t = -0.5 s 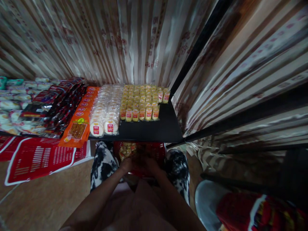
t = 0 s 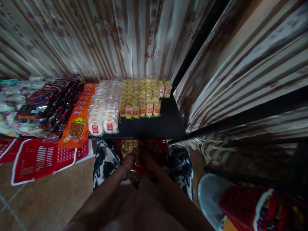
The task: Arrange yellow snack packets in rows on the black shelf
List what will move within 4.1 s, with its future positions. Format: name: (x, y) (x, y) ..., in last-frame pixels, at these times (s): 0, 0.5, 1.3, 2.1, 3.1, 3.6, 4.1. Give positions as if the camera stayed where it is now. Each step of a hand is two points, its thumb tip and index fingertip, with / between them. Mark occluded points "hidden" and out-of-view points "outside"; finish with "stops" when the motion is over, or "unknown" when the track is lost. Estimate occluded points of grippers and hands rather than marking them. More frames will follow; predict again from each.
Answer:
yellow snack packet with red label: hidden hidden (153, 151) (170, 126) (171, 94) (170, 92) (169, 91)
left hand: (137, 161)/(136, 162) (134, 154)/(137, 154) (152, 147)/(152, 146) (171, 124)/(171, 121) (176, 110)/(178, 99) (176, 113)/(172, 102) (176, 114)/(173, 103)
right hand: (142, 161)/(139, 160) (141, 164)/(138, 160) (155, 158)/(152, 148) (170, 132)/(173, 124) unknown

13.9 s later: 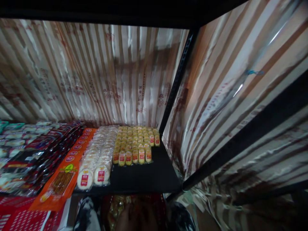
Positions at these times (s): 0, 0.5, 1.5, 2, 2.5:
yellow snack packet with red label: hidden (141, 204) (160, 158) (155, 144) (158, 140)
left hand: (136, 213)/(136, 208) (141, 206)/(141, 203) (159, 168)/(158, 161) (158, 156)/(156, 151) (165, 152)/(164, 145)
right hand: (138, 210)/(139, 203) (146, 209)/(145, 201) (163, 161)/(164, 157) (157, 148)/(158, 143) (155, 152)/(154, 147)

